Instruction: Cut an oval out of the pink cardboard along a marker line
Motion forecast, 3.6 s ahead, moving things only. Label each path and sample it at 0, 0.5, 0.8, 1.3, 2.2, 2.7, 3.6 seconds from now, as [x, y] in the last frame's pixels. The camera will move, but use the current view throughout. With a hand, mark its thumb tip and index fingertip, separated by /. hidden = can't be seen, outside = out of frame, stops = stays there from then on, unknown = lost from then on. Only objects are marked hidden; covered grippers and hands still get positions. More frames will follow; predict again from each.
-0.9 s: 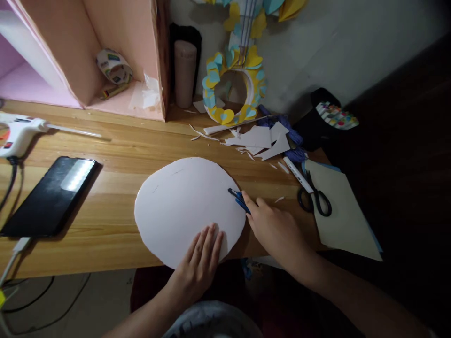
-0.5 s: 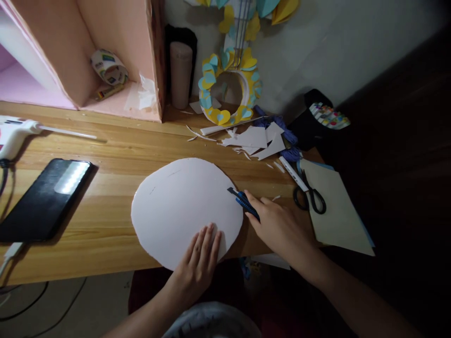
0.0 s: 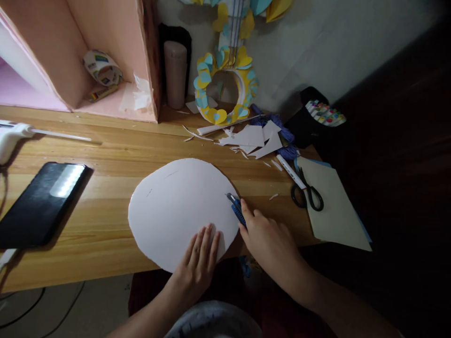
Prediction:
pale pink oval cardboard: [184, 215] [183, 214] [184, 224] [180, 229] stops
blue utility knife: [237, 209] [239, 214] [266, 197] [222, 191] [215, 186] [219, 190] [220, 191]
left hand: [212, 259]/[219, 235] [213, 259]/[220, 234] [185, 277]/[205, 258] [203, 236]/[199, 206] [201, 215]/[206, 201] stops
right hand: [246, 221]/[243, 201] [250, 230]/[246, 207] [262, 206]/[263, 187] [227, 199]/[216, 179] [225, 192]/[213, 179] [228, 197]/[218, 183] [226, 198]/[217, 181]

